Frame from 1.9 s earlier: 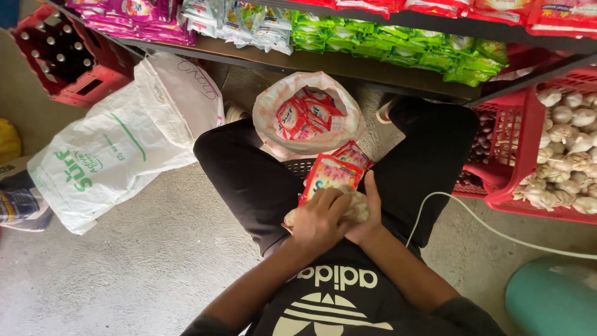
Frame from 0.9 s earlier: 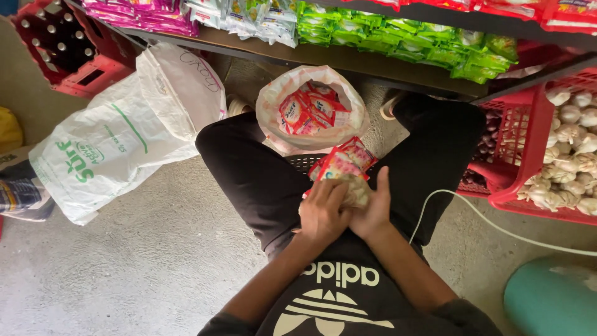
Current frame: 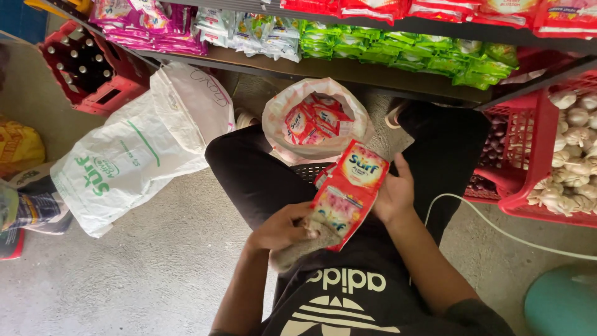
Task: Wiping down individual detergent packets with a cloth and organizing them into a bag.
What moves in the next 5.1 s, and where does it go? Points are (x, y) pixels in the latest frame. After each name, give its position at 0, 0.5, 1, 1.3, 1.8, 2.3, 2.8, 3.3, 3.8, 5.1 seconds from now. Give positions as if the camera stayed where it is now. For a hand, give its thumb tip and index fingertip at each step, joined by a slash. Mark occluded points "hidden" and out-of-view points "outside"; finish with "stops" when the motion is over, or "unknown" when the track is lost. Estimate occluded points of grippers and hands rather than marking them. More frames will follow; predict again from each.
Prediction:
strip of red Surf detergent packets: (351, 189) (342, 184) (343, 187) (346, 188) (341, 175) (341, 170) (349, 185) (348, 183) (341, 182) (369, 180)
beige wiping cloth: (306, 243) (294, 237) (294, 238) (305, 234) (348, 208) (365, 196) (296, 219) (312, 236) (320, 232) (361, 140)
left hand: (315, 239)/(323, 227) (305, 213)/(313, 223) (308, 214)/(314, 219) (323, 211)/(324, 216) (350, 220)/(351, 204) (360, 208)/(361, 189) (297, 219)/(312, 205) (323, 228)/(326, 220) (316, 239)/(322, 240) (363, 154)/(361, 125)
right hand: (398, 157)/(363, 153) (360, 166)/(342, 166) (369, 171)/(345, 176) (375, 182)/(342, 178) (381, 175)/(342, 174) (383, 179)/(350, 177) (397, 169)/(348, 162) (359, 172)/(340, 179) (374, 180)/(350, 166) (400, 164)/(351, 154)

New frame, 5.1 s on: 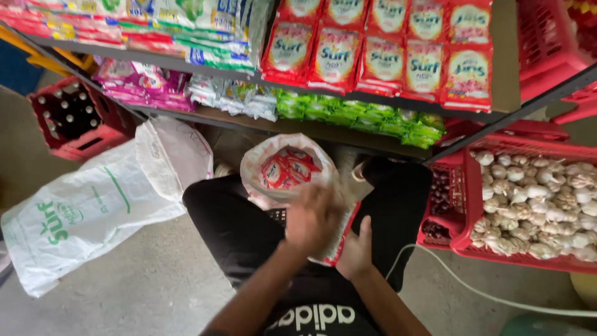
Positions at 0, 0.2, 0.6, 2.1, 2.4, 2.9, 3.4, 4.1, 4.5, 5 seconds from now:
strip of red Surf detergent packets: (343, 233) (339, 234) (356, 205) (345, 204) (350, 206) (334, 218) (335, 219) (336, 215) stops
beige wiping cloth: (334, 196) (336, 189) (329, 202) (347, 237) (290, 231) (303, 253) (306, 255) (309, 203) (315, 215) (302, 257)
left hand: (335, 208)/(333, 184) (331, 204)/(329, 180) (327, 213)/(323, 191) (351, 249)/(348, 233) (293, 224)/(292, 219) (309, 247)/(315, 241) (314, 245)/(312, 239) (309, 217)/(304, 206) (318, 222)/(315, 206) (301, 254)/(312, 248)
right hand: (369, 219)/(327, 210) (370, 215)/(328, 203) (401, 205)/(354, 185) (394, 207)/(356, 195) (397, 200)/(362, 185) (362, 201)/(335, 203) (384, 214)/(341, 207) (379, 220)/(342, 196) (371, 217)/(339, 196) (400, 196)/(365, 180)

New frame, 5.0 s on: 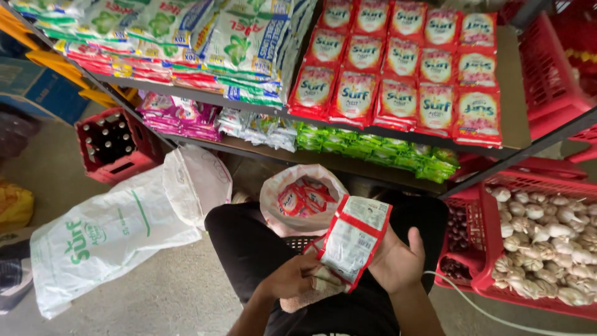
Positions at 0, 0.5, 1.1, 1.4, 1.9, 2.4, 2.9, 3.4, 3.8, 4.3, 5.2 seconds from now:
strip of red Surf detergent packets: (352, 243) (328, 283) (371, 241) (354, 233) (335, 242) (343, 269) (357, 246) (353, 246) (335, 268) (323, 280) (338, 274)
beige wiping cloth: (315, 287) (310, 278) (308, 266) (352, 263) (360, 254) (332, 237) (302, 265) (321, 298) (295, 315) (293, 310) (312, 306)
left hand: (314, 284)/(325, 279) (323, 273)/(330, 264) (315, 257)/(310, 250) (347, 270)/(346, 255) (363, 270)/(356, 253) (334, 244)/(327, 236) (306, 256)/(306, 249) (315, 303)/(326, 288) (309, 305)/(318, 298) (303, 305)/(310, 296) (321, 295)/(318, 290)
right hand: (413, 230)/(379, 213) (344, 248)/(317, 256) (415, 236)/(382, 218) (391, 249)/(359, 234) (387, 254)/(360, 244) (376, 253)/(333, 245) (411, 245)/(369, 226) (410, 227)/(358, 214) (373, 240)/(345, 238) (335, 291)/(316, 292) (367, 264)/(339, 261)

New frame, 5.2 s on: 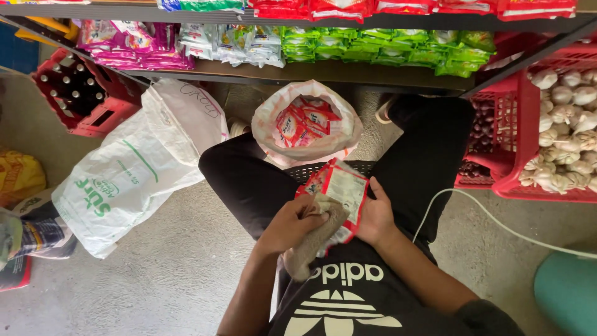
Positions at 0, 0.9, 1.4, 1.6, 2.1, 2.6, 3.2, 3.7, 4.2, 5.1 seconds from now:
strip of red Surf detergent packets: (340, 196) (344, 207) (342, 204) (344, 204) (339, 194) (342, 187) (333, 183) (333, 190) (330, 193) (332, 212)
beige wiping cloth: (315, 233) (338, 174) (329, 167) (336, 173) (296, 209) (315, 233) (319, 225) (312, 238) (327, 244) (329, 163)
left hand: (323, 222)/(320, 217) (335, 185)/(331, 177) (337, 167)/(325, 163) (339, 182)/(331, 174) (297, 197)/(292, 202) (309, 236)/(315, 220) (323, 219)/(318, 212) (306, 234)/(314, 225) (323, 235)/(313, 237) (332, 168)/(324, 165)
right hand: (371, 180)/(341, 182) (376, 184)/(331, 183) (372, 183)/(328, 183) (371, 182)/(327, 183) (392, 173)/(341, 171) (399, 167)/(352, 162) (379, 190)/(333, 185) (385, 181)/(344, 179) (359, 175)/(324, 182) (366, 185)/(325, 182)

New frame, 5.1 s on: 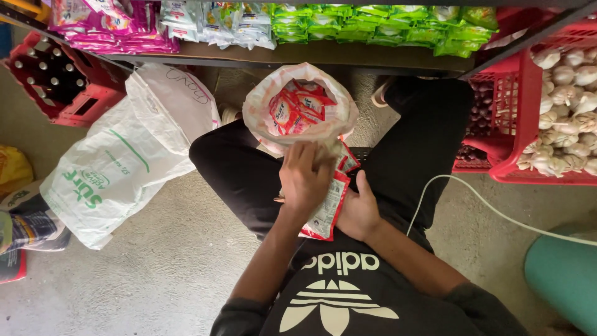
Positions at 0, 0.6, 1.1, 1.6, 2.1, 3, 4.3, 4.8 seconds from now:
strip of red Surf detergent packets: (330, 201) (337, 187) (351, 173) (354, 169) (333, 161) (360, 148) (351, 161) (339, 202)
beige wiping cloth: (326, 151) (319, 170) (321, 185) (294, 228) (320, 207) (318, 186) (328, 204) (313, 227)
left hand: (329, 156)/(321, 153) (317, 175)/(314, 175) (321, 192)/(313, 186) (294, 236)/(302, 225) (320, 206)/(315, 205) (315, 192)/(315, 180) (331, 211)/(331, 198) (297, 218)/(319, 201)
right hand: (365, 172)/(322, 170) (375, 161)/(328, 159) (401, 154)/(349, 148) (417, 145)/(367, 144) (375, 139)/(332, 148) (402, 149)/(374, 133) (407, 159)/(350, 148) unknown

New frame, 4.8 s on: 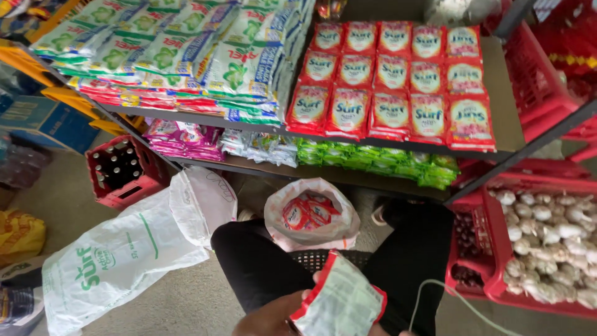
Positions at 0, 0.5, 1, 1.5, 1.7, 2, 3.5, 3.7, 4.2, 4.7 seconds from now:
strip of red Surf detergent packets: (340, 299) (327, 299) (348, 282) (353, 285) (355, 289) (346, 272) (336, 285) (329, 280) (332, 279) (330, 285)
beige wiping cloth: (316, 319) outside (309, 325) (312, 328) (309, 286) (355, 289) (293, 286) (280, 296) (300, 307) (295, 306)
left hand: (304, 306)/(323, 297) outside/(306, 304) (311, 319)/(302, 313) (328, 312)/(318, 314) (316, 280)/(303, 282) (350, 297)/(350, 286) (301, 282)/(302, 270) (284, 305)/(289, 288) (303, 325)/(312, 307) (291, 315)/(305, 280)

